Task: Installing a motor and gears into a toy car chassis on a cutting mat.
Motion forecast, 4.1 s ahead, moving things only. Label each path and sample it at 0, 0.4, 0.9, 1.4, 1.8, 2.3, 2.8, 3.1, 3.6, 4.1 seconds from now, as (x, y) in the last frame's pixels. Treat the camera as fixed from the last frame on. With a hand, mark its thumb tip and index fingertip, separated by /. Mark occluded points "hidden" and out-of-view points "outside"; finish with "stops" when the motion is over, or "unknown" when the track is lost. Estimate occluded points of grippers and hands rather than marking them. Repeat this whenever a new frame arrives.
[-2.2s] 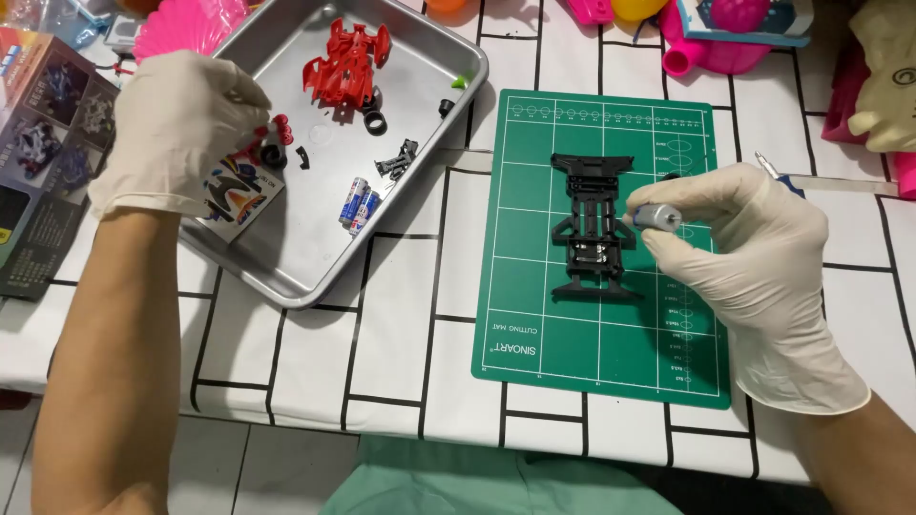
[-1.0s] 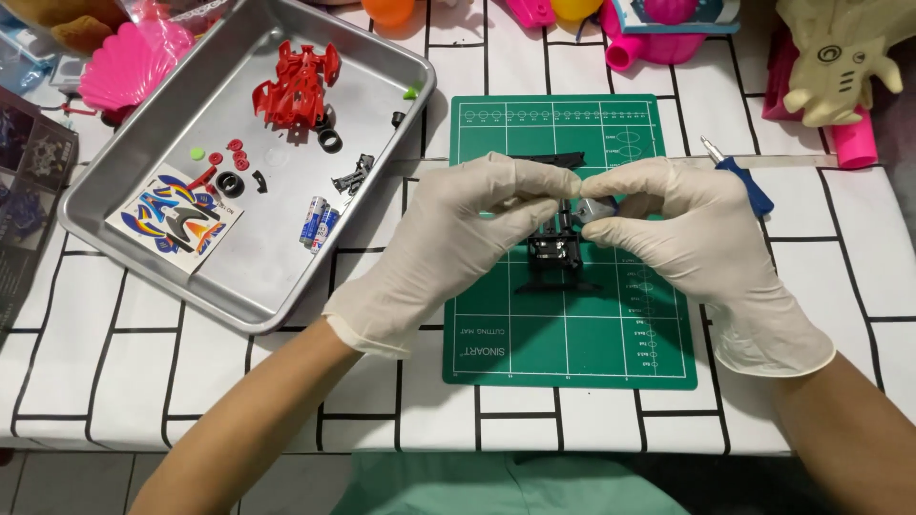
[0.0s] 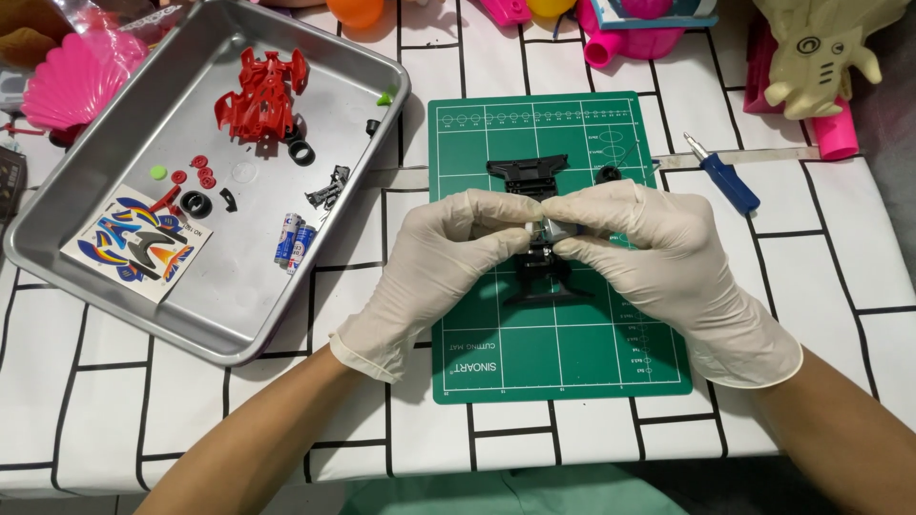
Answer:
small silver motor with blue end cap: (560, 230) (559, 233) (553, 243) (538, 263) (537, 270) (534, 272) stops
left hand: (527, 237)/(531, 216) (527, 242)/(530, 222) (525, 247)/(523, 228) (527, 270)/(517, 245) (528, 275)/(515, 251) (530, 275)/(516, 253) (531, 281)/(519, 259) stops
right hand: (551, 245)/(552, 205) (549, 249)/(550, 206) (548, 259)/(545, 221) (567, 237)/(530, 236) (580, 238)/(532, 244) (581, 242)/(534, 243) (590, 251)/(531, 252) (592, 255)/(531, 253) (571, 250)/(527, 254) (566, 245)/(529, 254)

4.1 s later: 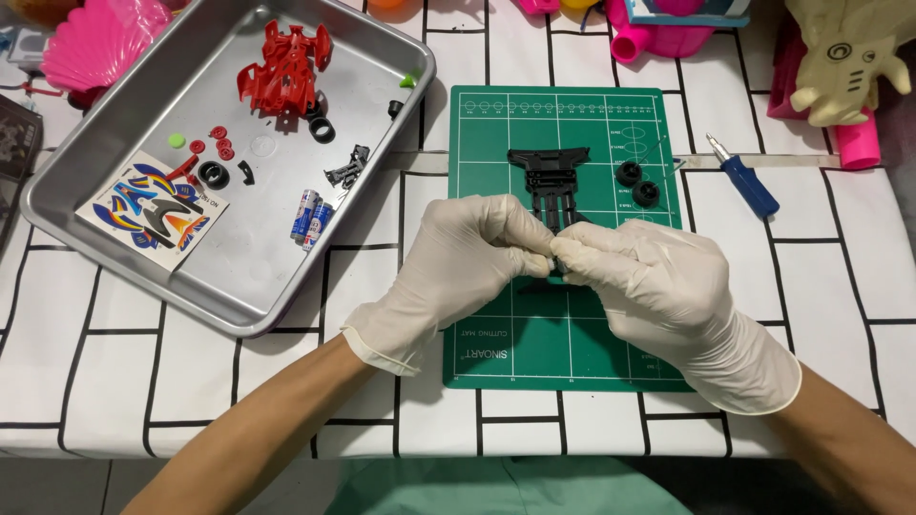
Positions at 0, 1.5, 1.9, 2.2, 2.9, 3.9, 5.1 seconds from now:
small silver motor with blue end cap: (558, 266) (562, 218) (566, 226) (561, 241) (560, 250) stops
left hand: (557, 267)/(551, 253) (572, 243)/(569, 197) (576, 255)/(574, 209) (544, 232)/(553, 210) (553, 243)/(556, 230) (561, 246)/(553, 208) (557, 241)/(550, 208)
right hand: (594, 235)/(560, 241) (574, 245)/(583, 209) (573, 247)/(579, 216) (564, 250)/(563, 237) (569, 254)/(555, 244) (567, 254)/(563, 241) (572, 245)/(566, 235)

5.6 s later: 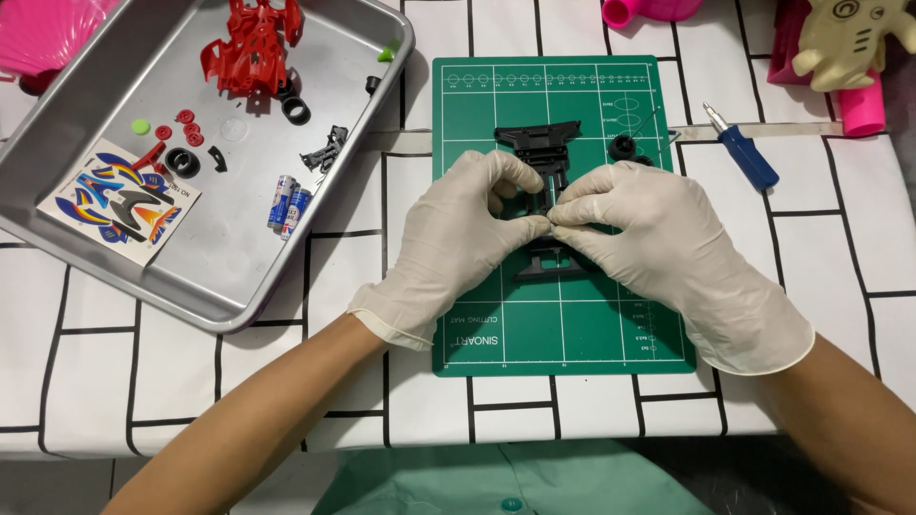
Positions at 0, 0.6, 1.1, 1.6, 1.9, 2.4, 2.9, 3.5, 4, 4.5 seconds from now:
black toy car chassis: (547, 202) (547, 202) (548, 202) (548, 203) (549, 196) (551, 178) (546, 169) (546, 174) (548, 168) (537, 168)
small silver motor with blue end cap: (551, 230) (550, 226) (550, 229) (550, 226) (548, 221) (552, 211) (552, 205) hidden hidden (548, 203)
left hand: (550, 229)/(536, 191) (546, 223)/(534, 189) (547, 226)/(530, 196) (527, 212)/(519, 167) (555, 229)/(524, 152) (551, 215)/(495, 125) (555, 205)/(545, 173) (557, 212)/(545, 184) (553, 204)/(546, 169) (544, 199)/(538, 166)
right hand: (552, 231)/(549, 220) (555, 231)/(551, 215) (551, 231)/(551, 216) (558, 234)/(568, 193) (558, 234)/(568, 187) (558, 218)/(571, 186) (557, 210)/(574, 179) (557, 212)/(589, 174) (559, 203)/(585, 174) (566, 195)/(569, 155)

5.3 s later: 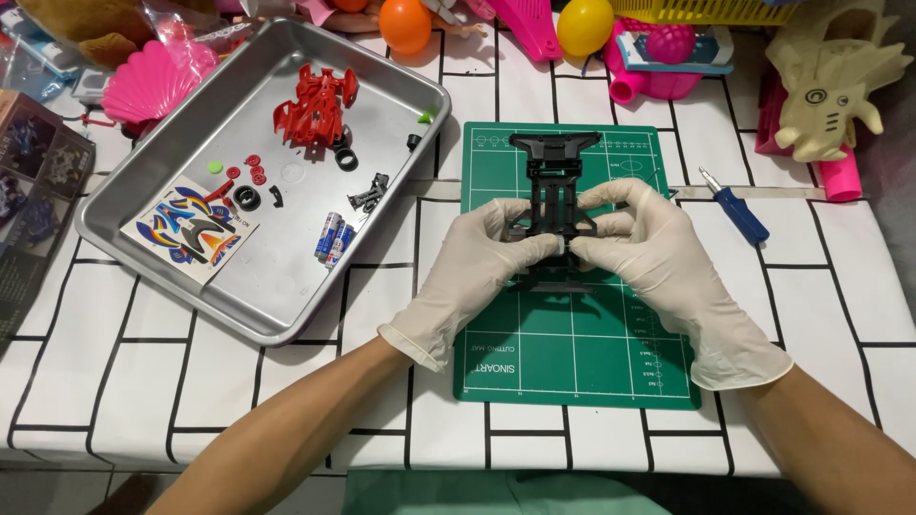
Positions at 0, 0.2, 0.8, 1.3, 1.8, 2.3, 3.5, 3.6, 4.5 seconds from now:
black toy car chassis: (554, 212) (554, 213) (555, 209) (543, 203) (538, 193) (538, 193) (544, 202) (543, 202) (545, 190)
small silver motor with blue end cap: (558, 245) (561, 246) (561, 242) (546, 230) (543, 224) (541, 222) (545, 234) (544, 233) (543, 223)
left hand: (560, 241)/(551, 211) (570, 241)/(553, 214) (569, 239)/(551, 208) (552, 230)/(542, 195) (541, 222)/(529, 188) (541, 221)/(531, 186) (544, 231)/(523, 193) (543, 230)/(525, 193) (546, 228)/(533, 194)
right hand: (574, 245)/(583, 204) (569, 238)/(583, 204) (570, 245)/(590, 201) (583, 235)/(598, 194) (600, 230)/(602, 195) (598, 224)/(592, 219) (701, 176)/(669, 204) (736, 166)/(695, 183) (729, 145)/(714, 147)

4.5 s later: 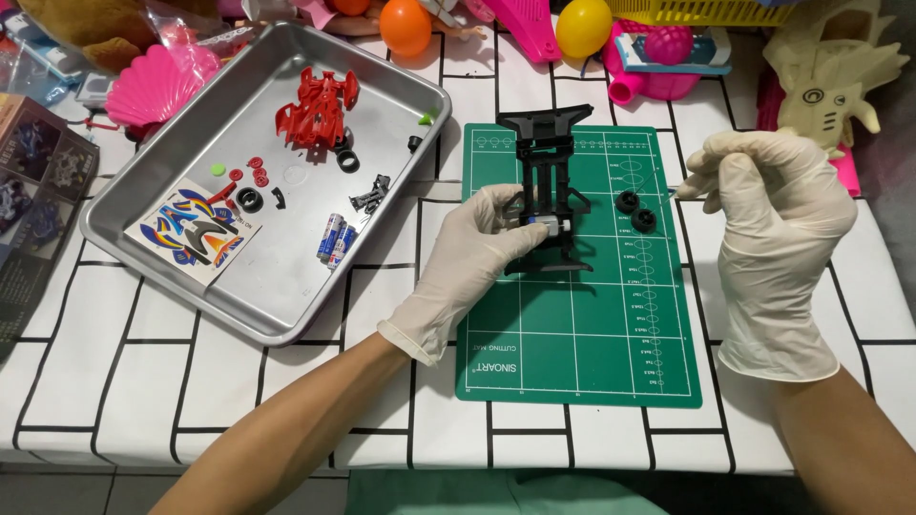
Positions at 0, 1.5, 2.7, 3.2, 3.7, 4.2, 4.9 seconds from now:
black toy car chassis: (545, 192) (562, 233) stops
small silver motor with blue end cap: (544, 225) (560, 255) (560, 255) (560, 255) hidden hidden hidden
small round green gear: (218, 169) (218, 169) hidden hidden (579, 256) hidden hidden
black wheel with metal axle: (644, 220) (644, 220) (651, 228) (657, 229) (648, 265) (637, 272) (630, 273)
left hand: (547, 230)/(534, 196) (479, 181)/(465, 160) (210, 129)/(219, 121) (541, 237)/(547, 215) (578, 255)/(589, 238) (579, 243)/(552, 256) (571, 236)/(563, 256)
right hand: (728, 146)/(713, 148) (693, 200)/(687, 179) (647, 220)/(646, 218) (658, 246)/(638, 235) (649, 272)/(632, 261) (634, 273)/(617, 271) (633, 278)/(616, 274)

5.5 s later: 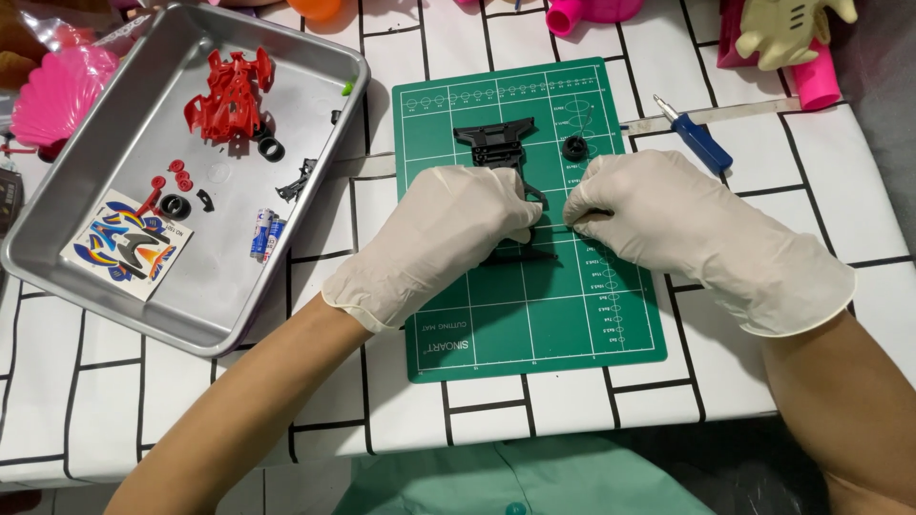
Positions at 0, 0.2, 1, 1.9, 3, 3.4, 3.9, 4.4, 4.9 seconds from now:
black toy car chassis: (504, 190) (504, 190) (506, 193) (459, 191) (455, 195) (451, 194) (452, 198) (457, 206) (457, 205)
small silver motor with blue end cap: hidden hidden (501, 216) (468, 228) (452, 231) (447, 230) (445, 233) stops
small round green gear: hidden hidden hidden (500, 238) (470, 234) hidden hidden hidden hidden
black wheel with metal axle: (575, 222) (574, 221) (563, 222) (538, 225) (523, 230) (514, 234) (499, 242) (500, 252) (495, 252)
left hand: (519, 223)/(512, 223) (525, 214)/(514, 221) (525, 229)/(479, 131) (500, 254)/(486, 151) (486, 245)/(466, 200) (484, 238)/(466, 198) (478, 245)/(471, 197) (480, 251)/(473, 203) (478, 247)/(476, 189)
right hand: (587, 227)/(573, 224) (583, 226)/(570, 225) (574, 218)/(556, 219) (536, 232)/(526, 224) (549, 215)/(527, 223) (550, 220)/(516, 227) (510, 245)/(505, 242) (516, 254)/(500, 249) (511, 253)/(498, 251)

